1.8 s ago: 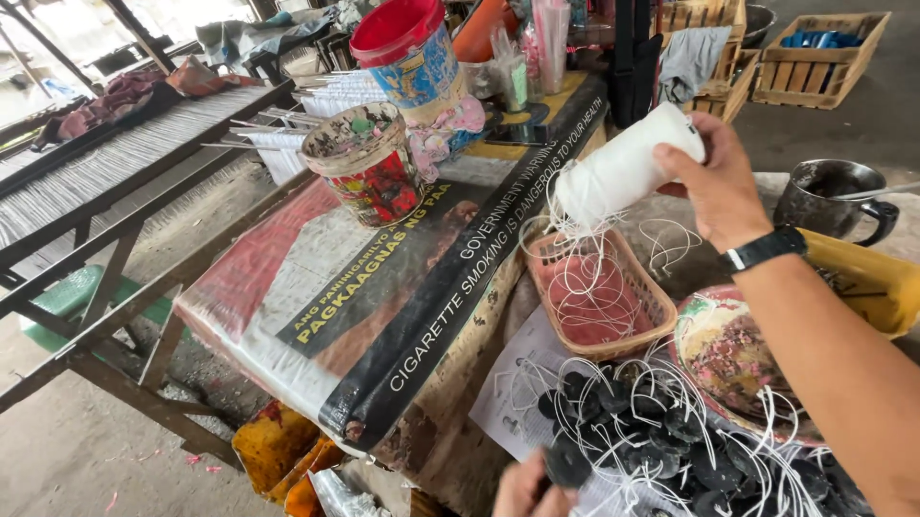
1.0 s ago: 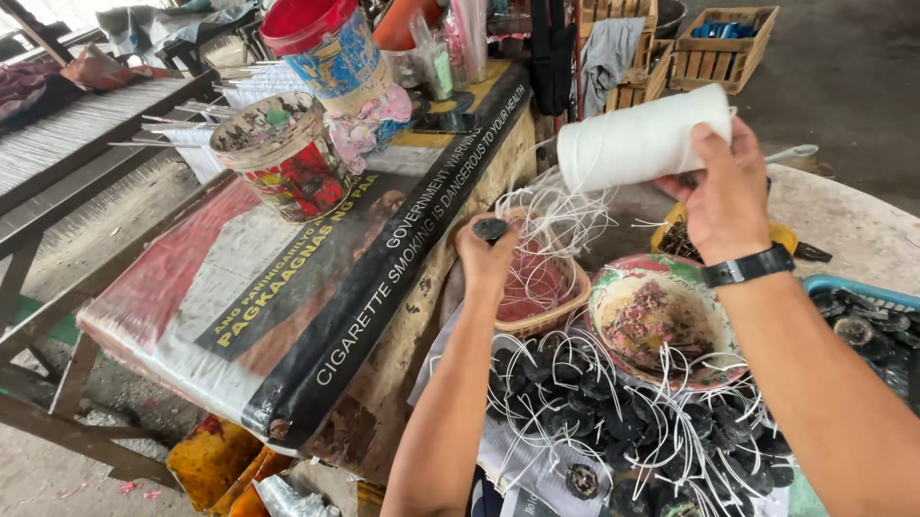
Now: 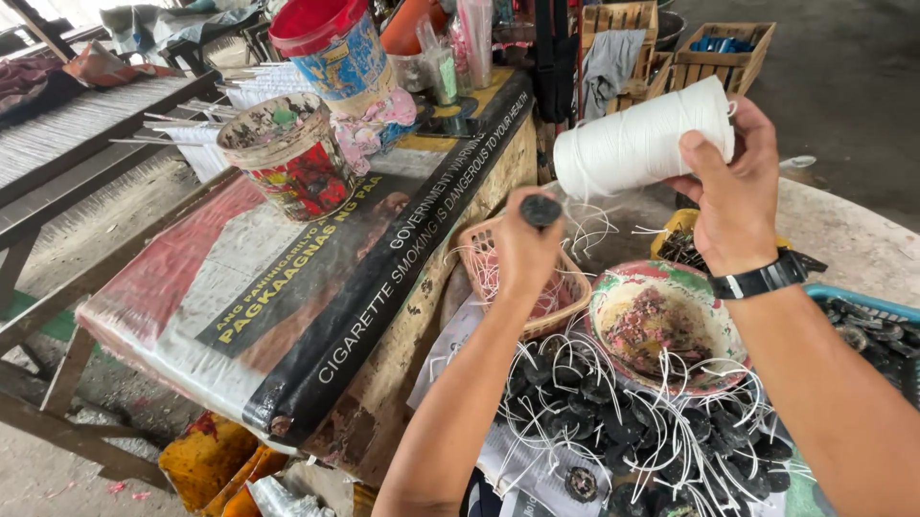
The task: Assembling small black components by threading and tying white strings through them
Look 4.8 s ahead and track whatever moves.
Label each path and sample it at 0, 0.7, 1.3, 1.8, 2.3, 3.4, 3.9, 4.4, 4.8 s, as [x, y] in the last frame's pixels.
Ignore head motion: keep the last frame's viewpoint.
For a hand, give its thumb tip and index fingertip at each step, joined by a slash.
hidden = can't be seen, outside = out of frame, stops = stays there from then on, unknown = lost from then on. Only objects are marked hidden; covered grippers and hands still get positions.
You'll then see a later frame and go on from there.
white string spool: [643, 138] [661, 132] [635, 45] [386, 172] [354, 198] stops
small black disc: [539, 210] [478, 206] [469, 278] [474, 332] [481, 371] [522, 282] [495, 361] [447, 409] [486, 422]
short white string loop: [579, 223] [579, 223] [579, 223] [579, 223] [579, 223] [591, 220] [606, 213] [580, 171] [549, 238]
left hand: [568, 221]/[553, 199] [514, 212]/[505, 198] [464, 286]/[462, 265] [471, 347]/[473, 318] [477, 387]/[488, 365] [506, 296]/[497, 296] [498, 373]/[486, 381] [463, 418]/[476, 416] [502, 435]/[514, 433]
right hand: [693, 135]/[730, 108] [709, 124]/[743, 97] [685, 45]/[667, 56] [382, 149]/[411, 123] [352, 198]/[361, 137] [603, 220]/[604, 214] [590, 243]/[590, 246] [567, 184]/[565, 179] [561, 238]/[550, 223]

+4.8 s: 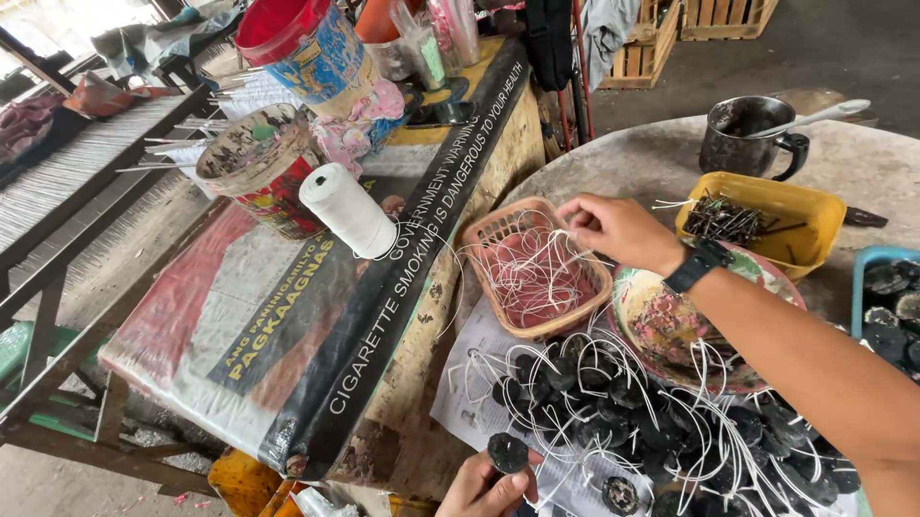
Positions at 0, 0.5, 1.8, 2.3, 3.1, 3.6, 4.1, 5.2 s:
small black disc: [507, 452] [536, 441] [541, 441] [425, 363] [657, 379] [700, 383] [648, 373] [751, 329]
short white string loop: [558, 241] [585, 248] [586, 233] [745, 328] [719, 351] [719, 344] [723, 319] [781, 345]
left hand: [525, 470]/[540, 460] [555, 464]/[570, 454] [557, 453]/[565, 443] [439, 368]/[432, 370] [660, 382]/[655, 396] [696, 390]/[694, 419] [648, 392]/[656, 403] [731, 356]/[733, 368]
right hand: [571, 238]/[557, 221] [603, 250]/[603, 245] [594, 222]/[584, 222] [734, 296]/[708, 286] [736, 306]/[708, 302] [725, 300]/[698, 299] [805, 271]/[775, 268] [766, 334]/[745, 310]

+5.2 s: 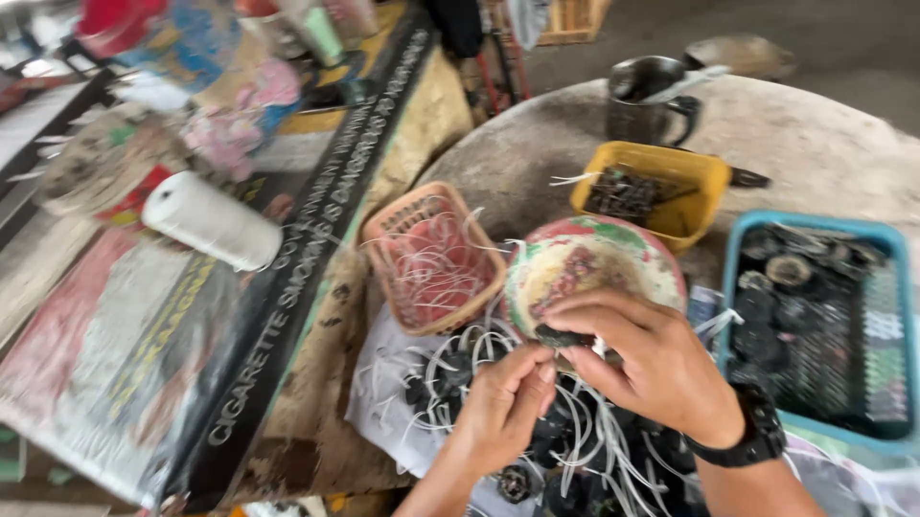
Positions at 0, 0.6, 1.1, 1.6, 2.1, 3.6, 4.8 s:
small black disc: [565, 336] [779, 248] [749, 245] [676, 246] [667, 258] [666, 262] [656, 267]
short white string loop: [604, 345] [833, 267] [794, 258] [739, 253] [733, 259] [731, 270] [722, 280]
left hand: [551, 364]/[557, 374] [608, 306]/[604, 312] [610, 294]/[612, 302] [636, 275]/[645, 254] [641, 286]/[632, 283] [647, 292]/[631, 279] [634, 293]/[616, 297]
right hand: [571, 345]/[552, 321] [765, 260]/[772, 236] [744, 262]/[751, 231] [703, 256]/[687, 217] [688, 273]/[674, 227] [682, 268]/[682, 241] [672, 276]/[679, 251]

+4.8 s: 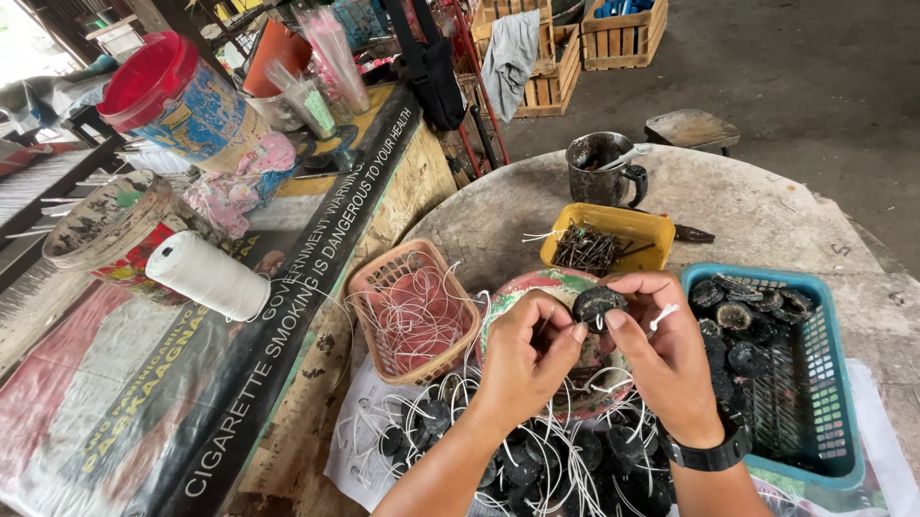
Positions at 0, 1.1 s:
small black disc: [598, 306] [399, 297]
left hand: [580, 328]/[567, 332] [398, 309]/[395, 315]
right hand: [611, 314]/[617, 293] [734, 296]/[728, 273]

